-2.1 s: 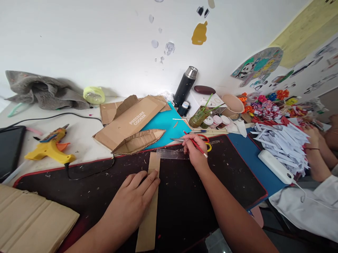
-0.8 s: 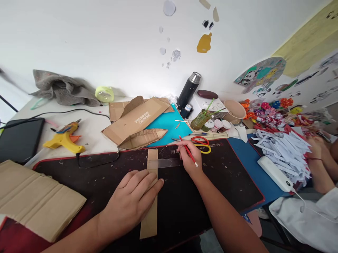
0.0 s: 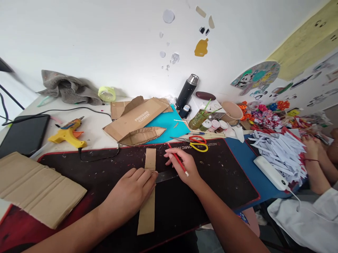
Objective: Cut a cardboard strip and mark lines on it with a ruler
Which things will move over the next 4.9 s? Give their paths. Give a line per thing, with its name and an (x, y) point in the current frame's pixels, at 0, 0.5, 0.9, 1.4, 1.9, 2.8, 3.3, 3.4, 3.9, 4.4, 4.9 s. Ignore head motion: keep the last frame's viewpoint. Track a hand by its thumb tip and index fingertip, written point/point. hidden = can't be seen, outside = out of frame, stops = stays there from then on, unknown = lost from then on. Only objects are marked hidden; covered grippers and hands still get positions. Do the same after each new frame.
red pencil: (178, 160) (178, 155) (172, 145) (172, 155) (174, 154) (175, 156) (174, 157) (174, 157) (178, 158) (172, 154) (163, 152)
right hand: (169, 153)/(165, 152) (179, 150)/(165, 144) (173, 147)/(165, 143) (168, 155)/(164, 158) (170, 154)/(176, 159) (171, 158)/(178, 160) (169, 159)/(176, 159) (170, 158)/(176, 158) (171, 163)/(173, 164) (160, 158)/(159, 161) (153, 158)/(152, 160)

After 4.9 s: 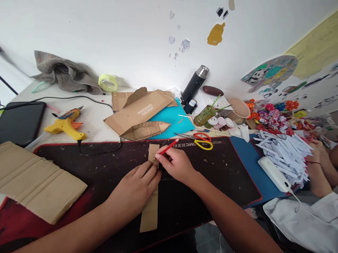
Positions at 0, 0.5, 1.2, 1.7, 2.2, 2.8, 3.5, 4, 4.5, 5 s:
red pencil: (167, 149) (164, 143) (161, 139) (165, 131) (167, 128) (163, 132) (168, 129) (166, 132) (163, 131) (159, 141)
right hand: (157, 154)/(156, 157) (154, 149)/(156, 151) (154, 146)/(157, 150) (158, 138)/(162, 145) (160, 134)/(162, 140) (157, 138)/(160, 143) (159, 136)/(161, 140) (159, 137)/(159, 141) (158, 138)/(159, 141) (153, 150)/(153, 152)

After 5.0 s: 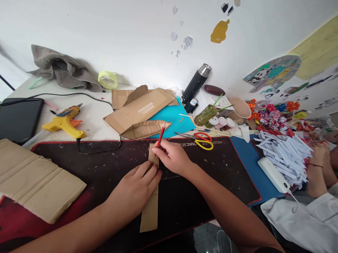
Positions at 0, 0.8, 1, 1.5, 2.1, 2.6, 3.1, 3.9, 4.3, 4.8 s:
red pencil: (160, 141) (154, 140) (157, 136) (153, 134) (150, 134) (151, 136) (155, 131) (158, 125) (151, 127) (187, 135)
right hand: (153, 149)/(153, 151) (149, 150)/(150, 152) (151, 143)/(152, 145) (148, 142)/(152, 146) (145, 143)/(150, 147) (146, 144)/(150, 148) (149, 139)/(152, 143) (149, 134)/(151, 137) (147, 134)/(150, 138) (180, 135)/(180, 147)

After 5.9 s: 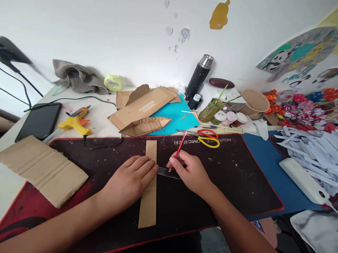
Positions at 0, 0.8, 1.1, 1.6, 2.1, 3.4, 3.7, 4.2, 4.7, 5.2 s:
red pencil: (178, 151) (175, 162) (183, 162) (182, 140) (171, 136) stops
clear plastic ruler: (166, 172) (176, 192) (176, 192) (174, 181) (164, 173) (160, 173) stops
left hand: (150, 173)/(158, 168) (157, 164)/(155, 162) (156, 161)/(156, 150) (158, 182)/(165, 172) (159, 181)/(161, 169) (157, 178)/(156, 168) stops
right hand: (170, 158)/(169, 165) (180, 161)/(173, 159) (189, 151)/(178, 163) (181, 131)/(170, 138) (161, 126)/(160, 139) (159, 128)/(157, 139) stops

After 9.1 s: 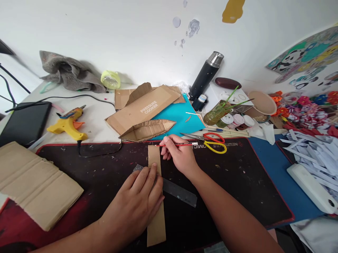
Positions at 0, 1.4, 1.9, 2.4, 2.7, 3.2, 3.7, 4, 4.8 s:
red pencil: (177, 144) (180, 144) (181, 144) (181, 144) (181, 143) (178, 145) (181, 143) (183, 144) (188, 144)
right hand: (163, 135)/(161, 146) (169, 133)/(165, 144) (170, 132)/(165, 144) (170, 133)/(166, 144) (170, 132)/(166, 144) (165, 135)/(161, 146) (170, 133)/(165, 143) (171, 132)/(166, 142) (178, 132)/(172, 141)

